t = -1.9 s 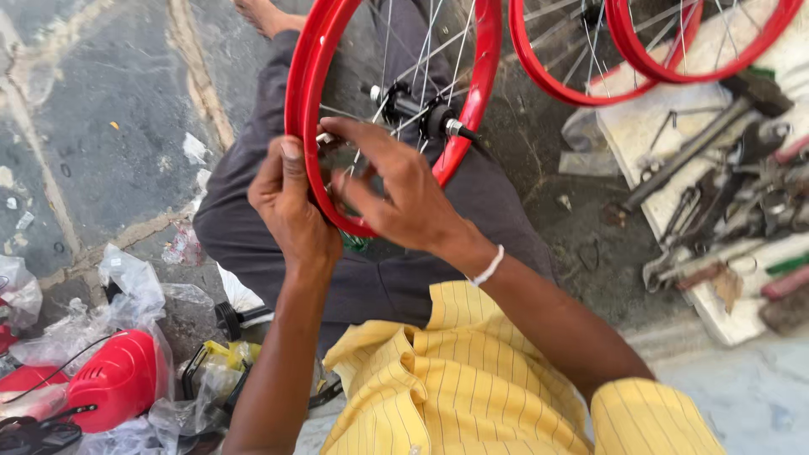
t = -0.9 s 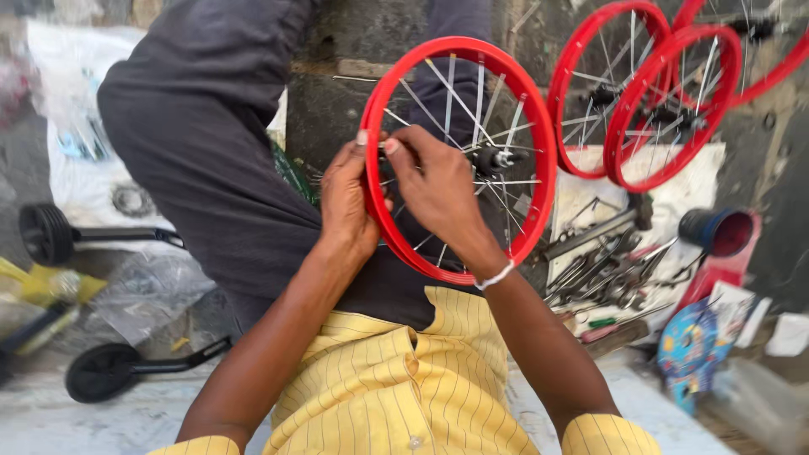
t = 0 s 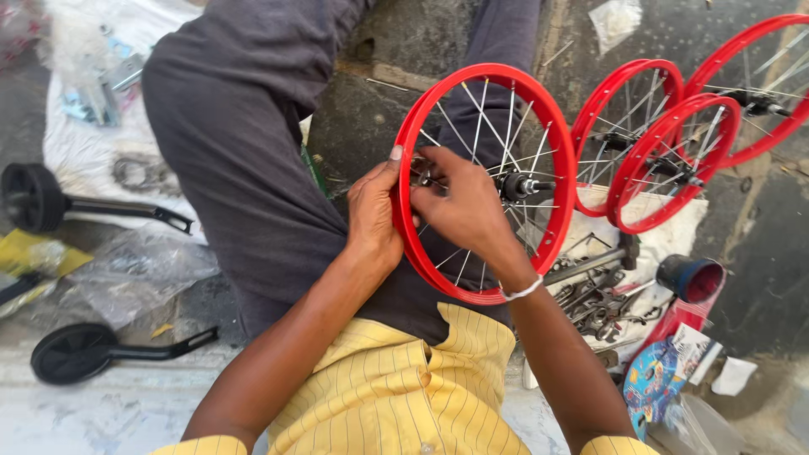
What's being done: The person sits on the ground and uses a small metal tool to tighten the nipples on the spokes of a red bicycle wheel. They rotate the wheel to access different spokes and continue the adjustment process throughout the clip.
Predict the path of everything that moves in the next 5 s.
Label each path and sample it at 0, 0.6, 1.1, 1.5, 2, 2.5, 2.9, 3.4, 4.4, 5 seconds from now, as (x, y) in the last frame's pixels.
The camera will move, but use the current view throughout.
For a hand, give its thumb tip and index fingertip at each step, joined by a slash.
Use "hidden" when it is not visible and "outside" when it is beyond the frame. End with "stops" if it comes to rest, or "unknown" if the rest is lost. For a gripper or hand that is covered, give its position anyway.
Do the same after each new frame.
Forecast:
red spoked bicycle wheel: (485, 183) (501, 182) (543, 191) (531, 197) (541, 192) (563, 187) (550, 191) (547, 191) (531, 205) (530, 208)
small round metal spoke wrench: (425, 174) (434, 179) (452, 180) (458, 186) (466, 185) (502, 177) (494, 164) (499, 191) (467, 192) (465, 194)
left hand: (391, 149)/(408, 168) (407, 158)/(419, 176) (427, 165)/(438, 182) (430, 166)/(443, 184) (434, 167)/(444, 189) (476, 192)/(477, 163) (461, 181)/(477, 167) (451, 186)/(464, 174) (443, 181)/(455, 189) (445, 177)/(457, 191)
right hand: (421, 185)/(423, 162) (428, 181)/(437, 155) (453, 184)/(456, 169) (459, 193)/(473, 179) (467, 194)/(482, 175) (501, 175)/(501, 172) (490, 183)/(493, 173) (489, 201)/(509, 177) (463, 216)/(469, 188) (461, 217)/(463, 198)

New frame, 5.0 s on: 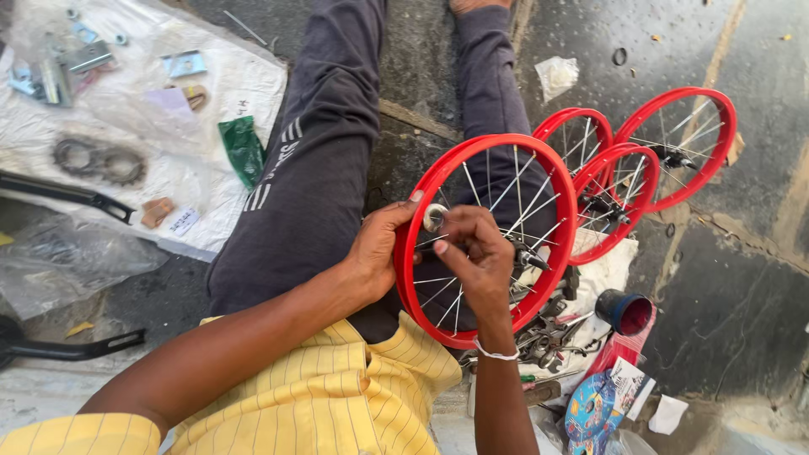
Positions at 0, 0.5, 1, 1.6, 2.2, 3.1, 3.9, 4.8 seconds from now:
left hand: (415, 197)/(423, 212) (414, 202)/(423, 213) (419, 195)/(430, 214) (422, 200)/(434, 205) (416, 222)/(427, 204) (405, 201)/(411, 204) stops
right hand: (426, 238)/(432, 221) (443, 238)/(455, 207) (439, 227)/(441, 219) (427, 227)/(439, 221) (439, 218)/(448, 208) (436, 228)/(445, 213) (428, 230)/(430, 221) (428, 236)/(436, 203)

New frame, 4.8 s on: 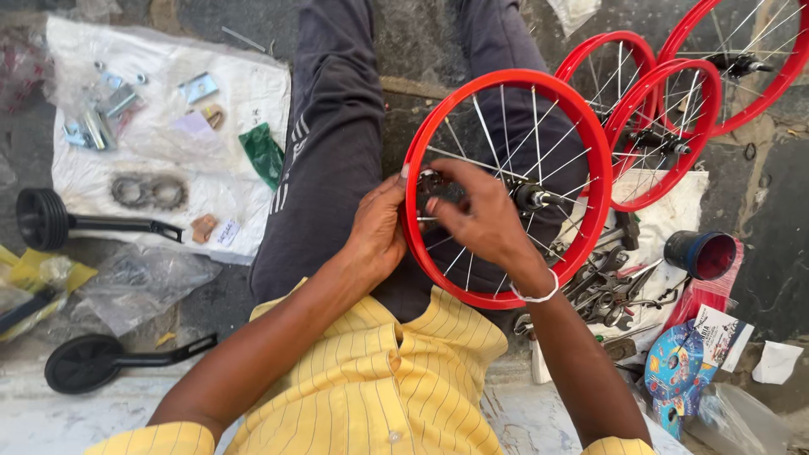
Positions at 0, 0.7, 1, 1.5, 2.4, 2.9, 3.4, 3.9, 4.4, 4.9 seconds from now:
small round metal spoke wrench: (431, 182) (433, 181) (439, 180) (439, 183) (434, 190) (444, 183) (442, 214) (432, 204) (452, 200) (437, 207)
left hand: (405, 174)/(419, 177) (411, 169)/(425, 178) (409, 171)/(422, 177) (413, 175)/(427, 173) (422, 174)/(430, 178) (414, 204)/(426, 183) (413, 197)/(425, 174) (411, 203)/(421, 198) (409, 196)/(419, 202) (410, 197)/(421, 196)
right hand: (430, 205)/(433, 170) (425, 196)/(439, 177) (437, 190)/(448, 173) (440, 189)/(448, 168) (434, 199)/(446, 185) (448, 189)/(459, 191) (449, 220)/(457, 215) (426, 216)/(437, 210) (446, 210)/(449, 186) (450, 223)/(456, 175)

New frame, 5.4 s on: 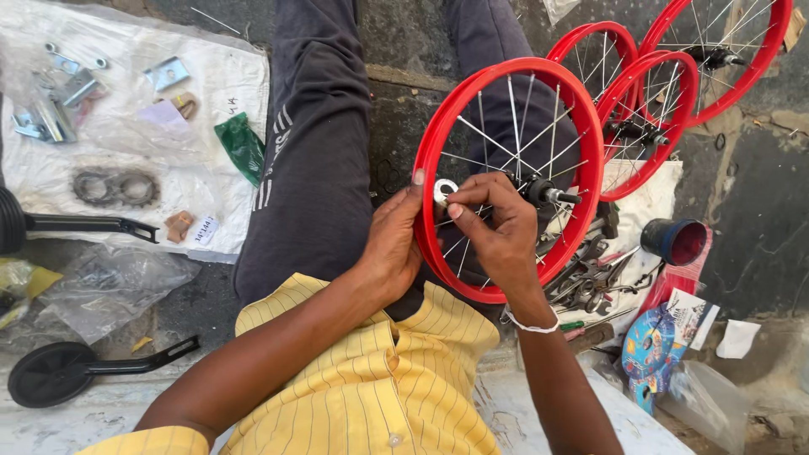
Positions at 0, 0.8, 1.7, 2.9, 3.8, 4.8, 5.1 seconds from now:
small round metal spoke wrench: (445, 192) (448, 193) (443, 189) (461, 183) (454, 187) (449, 187) (444, 192)
left hand: (416, 176)/(435, 191) (420, 181)/(437, 179) (419, 172)/(431, 177) (420, 172)/(435, 160) (423, 175)/(437, 166) (423, 181)/(435, 182) (416, 178)/(431, 175)
right hand: (446, 208)/(446, 190) (452, 206)/(462, 178) (447, 200)/(459, 188) (456, 198)/(471, 175) (447, 188)/(454, 167) (452, 191)/(450, 180) (446, 218)/(453, 175)

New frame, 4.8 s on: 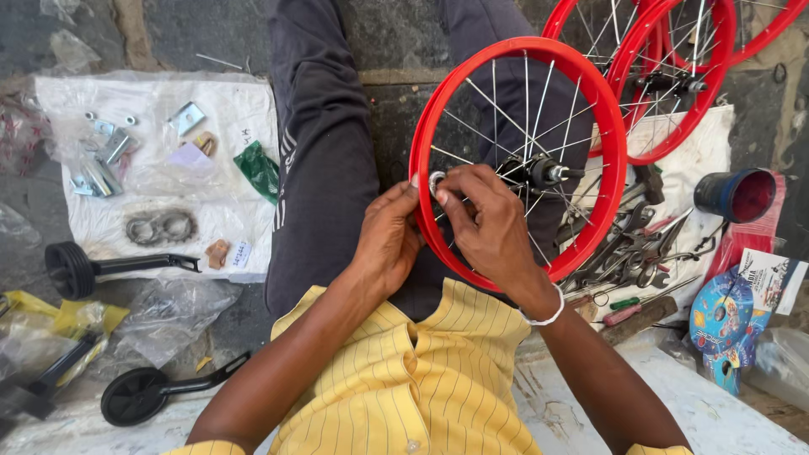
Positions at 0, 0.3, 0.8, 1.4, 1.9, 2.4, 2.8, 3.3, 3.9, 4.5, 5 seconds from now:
red spoked bicycle wheel: (518, 164) (516, 168) (517, 169) (518, 171) (516, 170) (514, 168) (512, 167) (504, 161) (497, 168) stops
small round metal spoke wrench: (439, 183) (437, 188) (436, 181) (439, 185) (436, 183) (434, 176) (436, 162) (431, 160) (427, 174) stops
left hand: (417, 179)/(431, 179) (410, 178)/(426, 172) (410, 181)/(421, 176) (411, 179)/(423, 181) (409, 179)/(420, 179) (410, 182)/(419, 180) (417, 196)/(421, 169) (406, 166)/(423, 159) (401, 170)/(415, 170) (403, 167)/(418, 169) (403, 170)/(422, 173)
right hand: (441, 186)/(440, 176) (442, 214)/(445, 170) (445, 196)/(447, 186) (443, 195)/(453, 173) (441, 191)/(452, 183) (435, 189)/(444, 165) (441, 168)/(452, 163) (437, 180)/(439, 151) (444, 175)/(438, 145) (448, 178)/(445, 146) (425, 188)/(429, 173)

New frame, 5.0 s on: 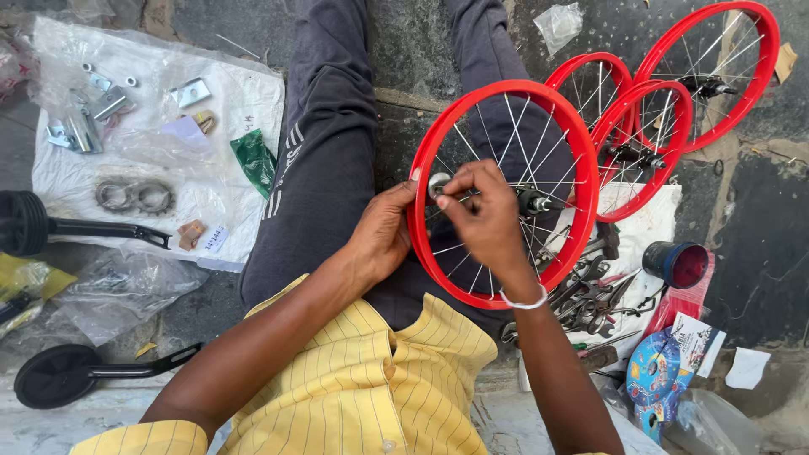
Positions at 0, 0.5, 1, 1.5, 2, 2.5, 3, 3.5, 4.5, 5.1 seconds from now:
left hand: (412, 180)/(428, 185) (416, 173)/(432, 175) (429, 206)/(436, 186) (418, 177)/(426, 159) (406, 180)/(419, 176) (406, 179)/(415, 178) (413, 178)/(421, 183) (408, 174)/(417, 182) (413, 180)/(429, 179) (417, 179)/(430, 177)
right hand: (433, 199)/(439, 186) (452, 195)/(459, 172) (446, 186)/(453, 169) (445, 196)/(448, 171) (436, 214)/(445, 172) (439, 196)/(442, 183) (435, 196)/(444, 179) (441, 194)/(449, 168) (450, 192)/(458, 174) (445, 194)/(460, 181)

